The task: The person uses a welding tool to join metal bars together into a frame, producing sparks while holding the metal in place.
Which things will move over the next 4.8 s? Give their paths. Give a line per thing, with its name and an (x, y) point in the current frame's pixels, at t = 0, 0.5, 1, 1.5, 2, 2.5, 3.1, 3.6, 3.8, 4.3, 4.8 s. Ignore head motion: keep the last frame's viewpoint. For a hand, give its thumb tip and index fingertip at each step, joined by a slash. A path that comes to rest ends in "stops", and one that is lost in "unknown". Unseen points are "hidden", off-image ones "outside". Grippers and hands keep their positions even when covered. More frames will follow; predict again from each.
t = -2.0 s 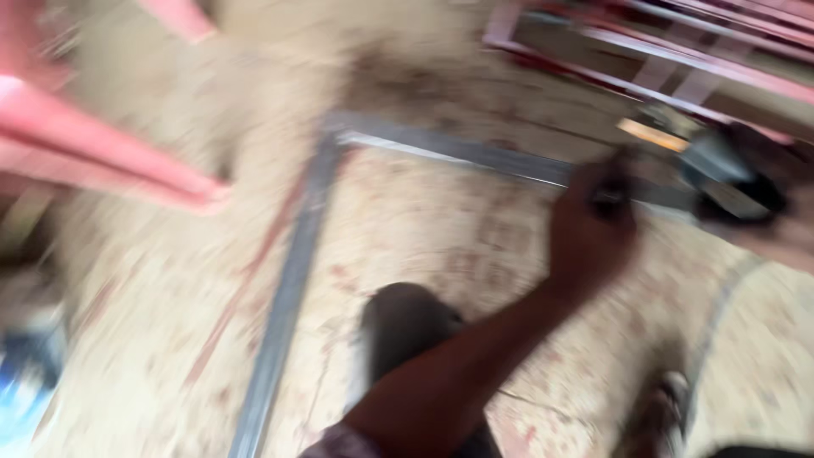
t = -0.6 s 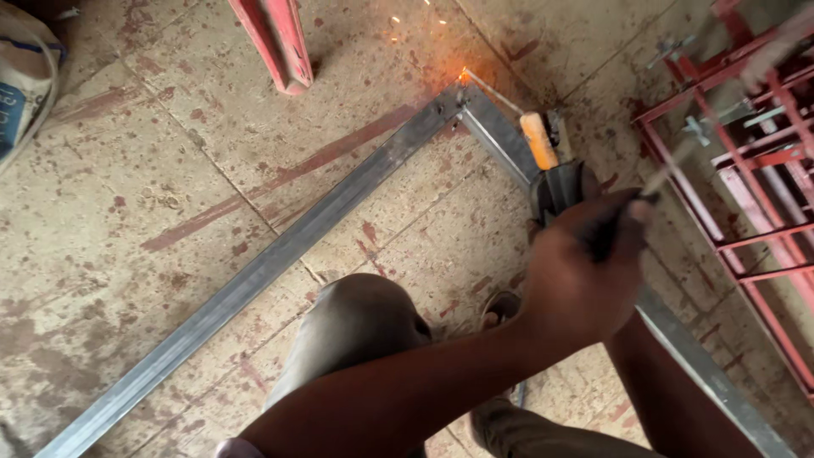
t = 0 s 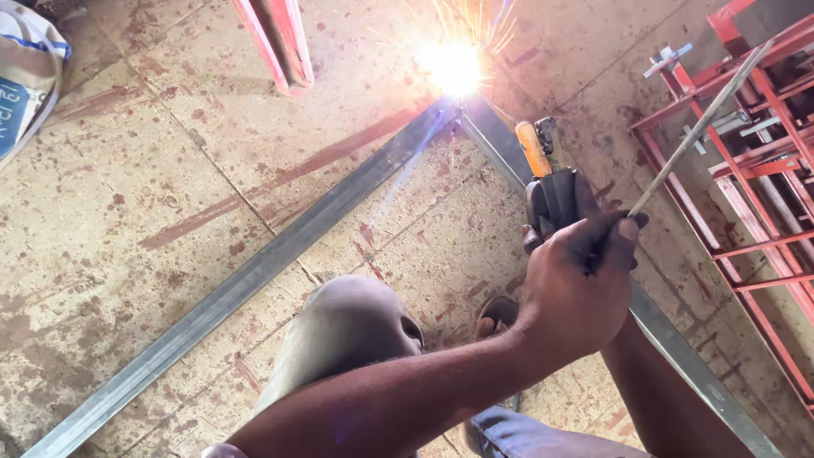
pair of spare welding rods: (636, 209) (636, 211) (637, 215) (630, 214) (622, 211) (539, 213) (565, 218) (570, 220) (571, 218) (543, 220) (550, 220)
left hand: (631, 227)/(631, 224) (633, 229)/(637, 227) (634, 234)/(640, 231) (630, 231)/(636, 224) (618, 228)/(621, 220) (541, 218)/(560, 234) (572, 226)/(583, 232) (577, 229)/(585, 238) (576, 232)/(585, 244) (553, 223)/(564, 237) (560, 221)/(569, 235)
right hand: (598, 219)/(567, 209) (598, 221)/(570, 217) (597, 221)/(572, 223) (596, 218)/(572, 229) (605, 216)/(586, 237) (552, 231)/(586, 185) (568, 224)/(581, 185) (562, 227)/(566, 192) (555, 230)/(566, 186) (548, 231)/(583, 183) (553, 227)/(581, 179)

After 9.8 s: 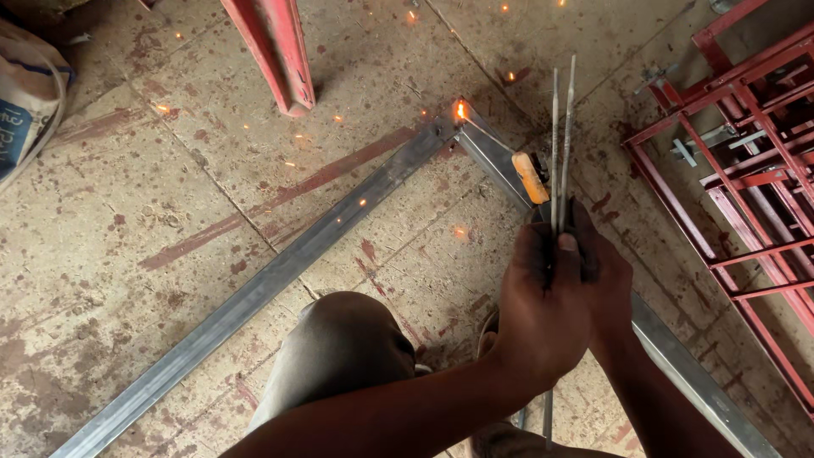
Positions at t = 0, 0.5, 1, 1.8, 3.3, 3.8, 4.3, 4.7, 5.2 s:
right hand: (565, 243)/(578, 204) (560, 246)/(569, 204) (564, 242)/(573, 206) (564, 242)/(576, 205) (556, 247)/(558, 208) (562, 251)/(563, 224) (555, 248)/(558, 206) (564, 247)/(566, 212) (569, 247)/(552, 225)

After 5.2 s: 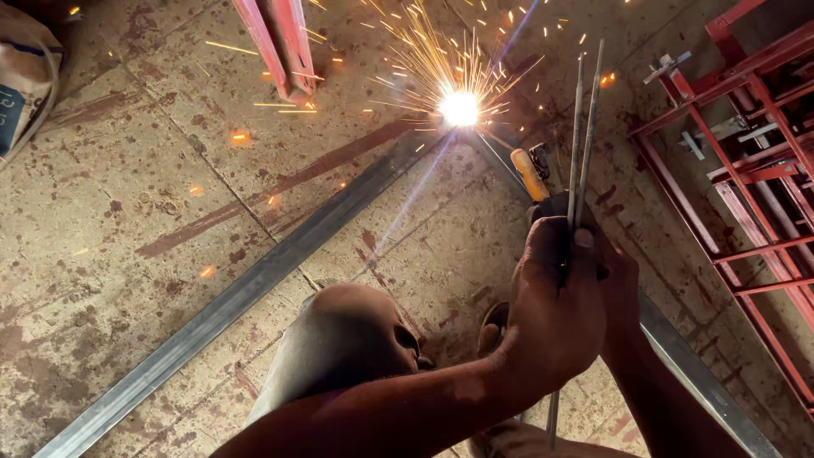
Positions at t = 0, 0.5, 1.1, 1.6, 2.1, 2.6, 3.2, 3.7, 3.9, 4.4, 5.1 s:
orange and black electrode holder: (546, 197) (550, 196) (604, 168) outside outside (722, 4) outside outside outside outside outside
pair of spare welding rods: (574, 225) (575, 225) (593, 209) (585, 224) (623, 234) (555, 125) (581, 6) outside outside outside outside
left hand: (580, 233)/(587, 235) (584, 239)/(591, 239) (604, 214)/(610, 224) (596, 228)/(601, 230) (648, 244)/(639, 234) (588, 130)/(579, 145) outside/(626, 21) outside outside outside outside
right hand: (576, 241)/(558, 218) (578, 241)/(574, 221) (597, 218)/(636, 173) (753, 149)/outside outside (708, 49)/(760, 16) outside outside outside outside outside

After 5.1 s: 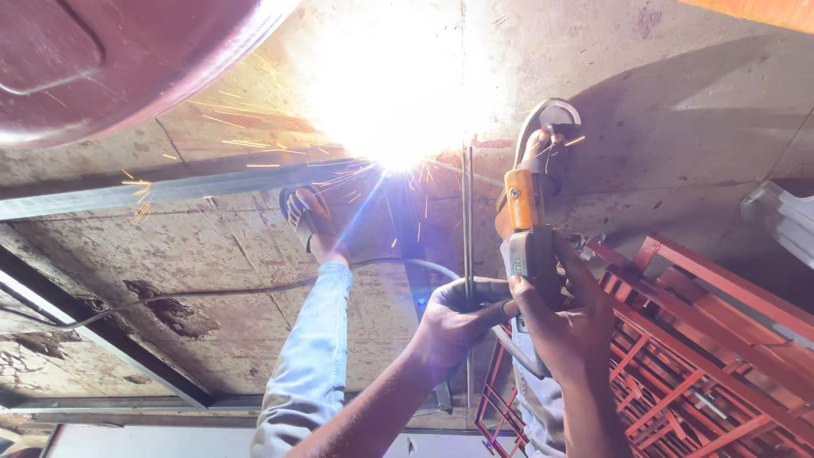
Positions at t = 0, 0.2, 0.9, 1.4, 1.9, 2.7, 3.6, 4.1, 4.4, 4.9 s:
right hand: (520, 281)/(545, 232) (570, 269)/(557, 241) (522, 286)/(542, 241) (524, 285)/(550, 244) (519, 283)/(547, 241) (524, 283)/(547, 243) (532, 278)/(548, 237) (513, 279)/(545, 238) stops

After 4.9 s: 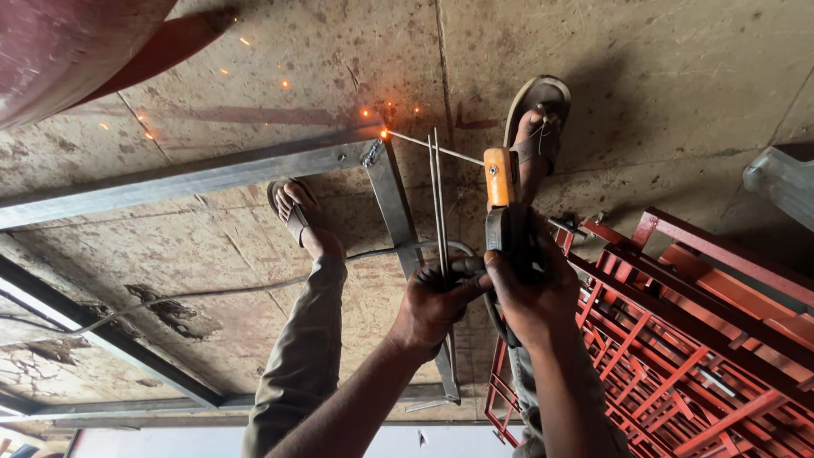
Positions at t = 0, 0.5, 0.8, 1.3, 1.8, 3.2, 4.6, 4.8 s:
right hand: (494, 262)/(529, 217) (492, 257)/(522, 213) (491, 257)/(528, 211) (494, 258)/(523, 208) (488, 255)/(529, 211) (484, 246)/(516, 199) stops

